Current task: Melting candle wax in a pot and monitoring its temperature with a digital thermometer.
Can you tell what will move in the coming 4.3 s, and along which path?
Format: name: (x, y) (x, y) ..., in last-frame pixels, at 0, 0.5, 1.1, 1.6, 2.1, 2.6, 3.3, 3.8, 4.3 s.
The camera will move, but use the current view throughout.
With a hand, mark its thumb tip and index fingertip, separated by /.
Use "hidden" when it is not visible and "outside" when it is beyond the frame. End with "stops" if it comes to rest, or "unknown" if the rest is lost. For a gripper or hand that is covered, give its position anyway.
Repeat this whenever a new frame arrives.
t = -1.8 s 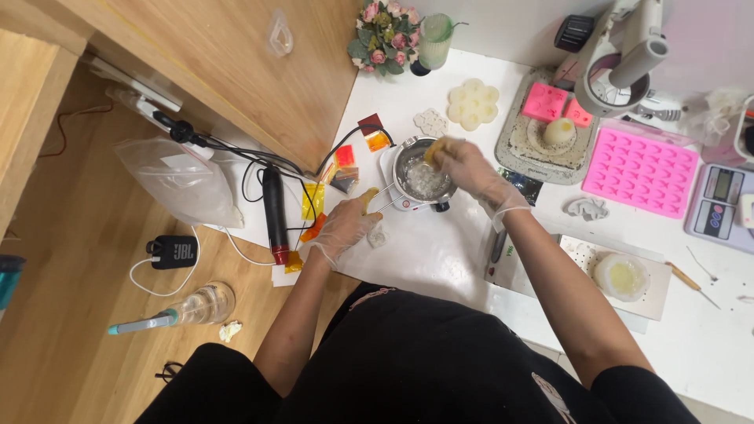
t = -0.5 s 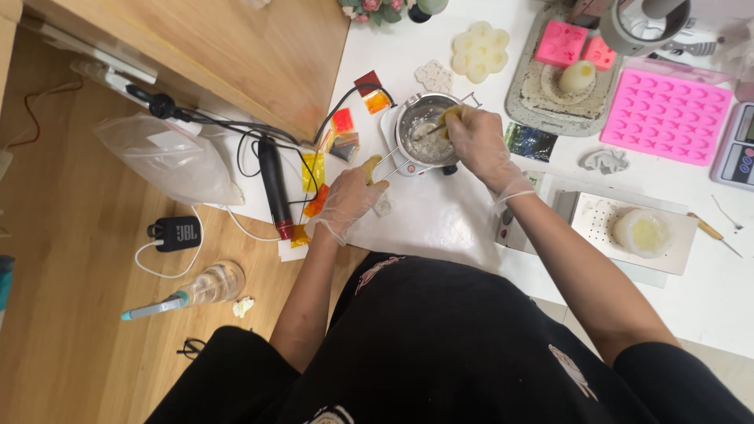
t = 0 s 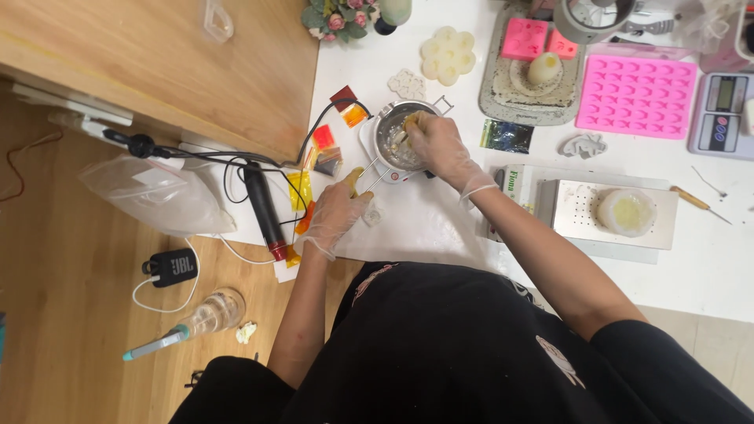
thin gold stirring spoon: (405, 133) (412, 129) (415, 127) (420, 129) (430, 130) (420, 124) (416, 133) (426, 144) (422, 125)
right hand: (410, 126)/(403, 132) (417, 135)/(409, 130) (422, 127)/(417, 125) (432, 116)/(425, 123) (437, 117)/(429, 120) (429, 115)/(419, 115) (421, 131)/(415, 133) (433, 139)/(428, 141) (427, 116)/(417, 114)

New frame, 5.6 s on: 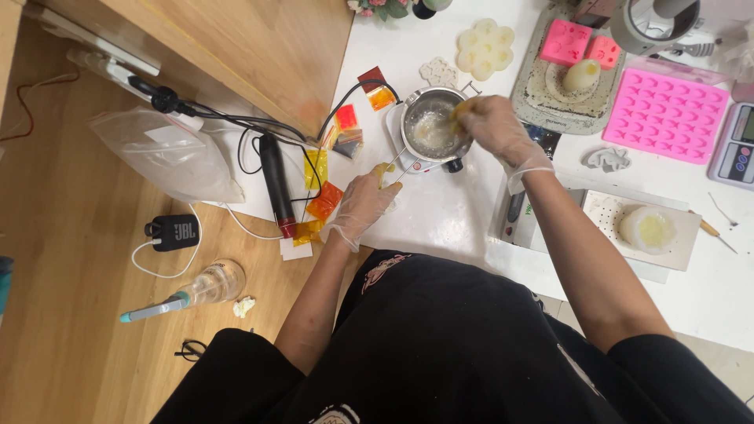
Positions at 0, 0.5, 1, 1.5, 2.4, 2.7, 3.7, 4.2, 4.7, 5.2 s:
thin gold stirring spoon: (451, 122) (447, 119) (460, 125) (458, 125) (447, 132) (444, 123) (454, 119) (464, 117) (460, 114) (468, 142)
right hand: (459, 118)/(451, 117) (459, 112)/(451, 112) (493, 98)/(503, 76) (454, 178)/(460, 173) (465, 121)/(458, 114) (467, 116)/(457, 111) (470, 117)/(460, 119) (489, 110)/(482, 107) (479, 117)/(471, 114) (491, 145)/(482, 140)

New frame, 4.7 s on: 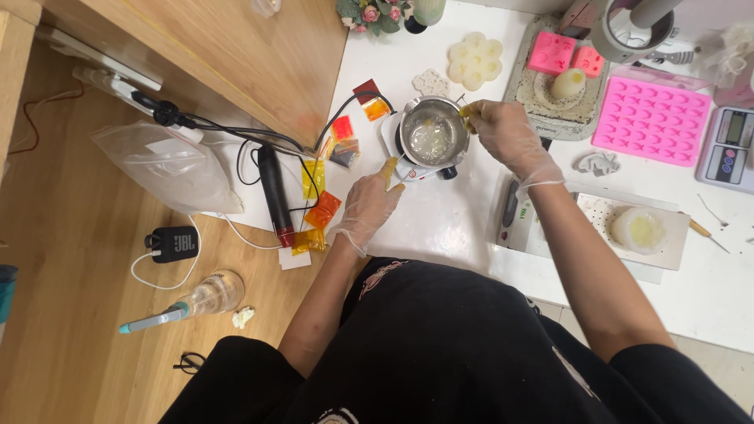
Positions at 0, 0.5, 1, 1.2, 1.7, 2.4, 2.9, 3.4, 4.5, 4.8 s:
thin gold stirring spoon: (454, 118) (462, 145) (460, 157) (450, 163) (450, 167) (435, 132) (433, 123) (431, 120) (422, 121) (423, 124)
right hand: (471, 120)/(464, 117) (484, 147)/(476, 142) (480, 163)/(474, 159) (467, 176)/(458, 167) (467, 179)/(463, 171) (447, 137)/(439, 129) (453, 123)/(441, 120) (446, 122)/(435, 121) (438, 119)/(429, 116) (439, 120)/(431, 117)

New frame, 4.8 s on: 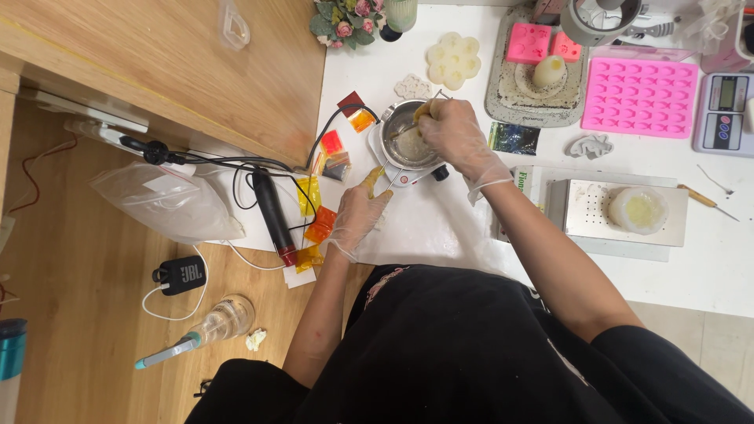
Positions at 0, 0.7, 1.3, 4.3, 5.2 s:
thin gold stirring spoon: (408, 130) (441, 138) (444, 130) (438, 121) (444, 136)
left hand: (392, 196)/(380, 173) (390, 200)/(359, 174) (396, 239)/(386, 211) (407, 341)/(401, 329) (416, 248)/(389, 218)
right hand: (420, 125)/(413, 122) (456, 134)/(447, 130) (464, 133)/(453, 129) (652, 309)/(651, 305) (475, 138)/(486, 148)

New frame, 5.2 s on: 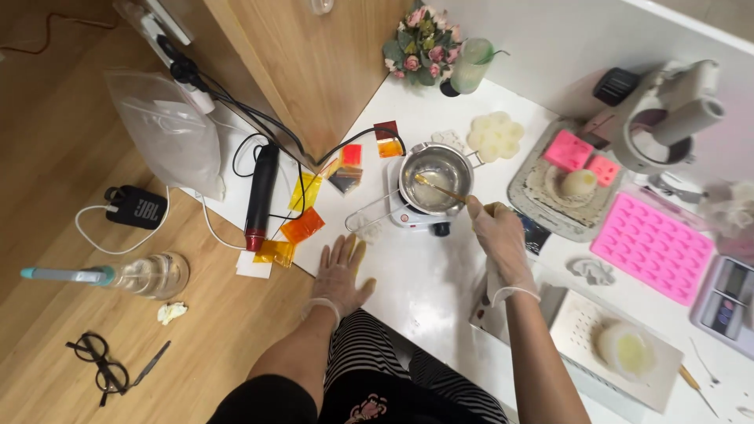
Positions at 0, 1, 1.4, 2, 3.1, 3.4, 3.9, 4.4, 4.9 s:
thin gold stirring spoon: (445, 191) (480, 185) (471, 200) (471, 190) (469, 186) (470, 182) (463, 183) (470, 186) (457, 187)
right hand: (472, 200)/(478, 216) (485, 202)/(497, 214) (482, 204)/(489, 212) (486, 188)/(475, 179) (489, 178)/(475, 175) (493, 168)/(481, 171) (475, 179)/(473, 179) (489, 185)/(481, 181) (480, 187)/(471, 184)

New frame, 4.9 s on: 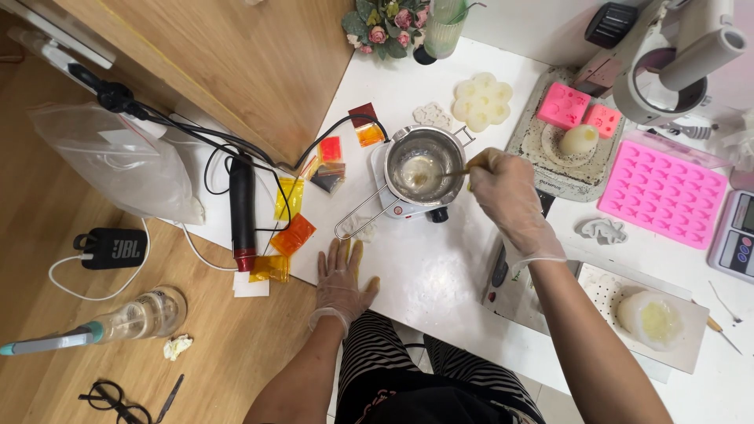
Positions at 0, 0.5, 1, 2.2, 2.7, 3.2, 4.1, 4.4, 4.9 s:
thin gold stirring spoon: (448, 174) (427, 169) (428, 173) (435, 179) (435, 177) (441, 172) (458, 156) (451, 166) (452, 165)
right hand: (472, 175)/(462, 172) (460, 172)/(450, 170) (458, 177)/(449, 175) (470, 182)/(462, 180) (470, 180)/(461, 177) (468, 172)/(457, 167) (483, 167)/(474, 159) (478, 177)/(470, 167) (481, 175)/(467, 167)

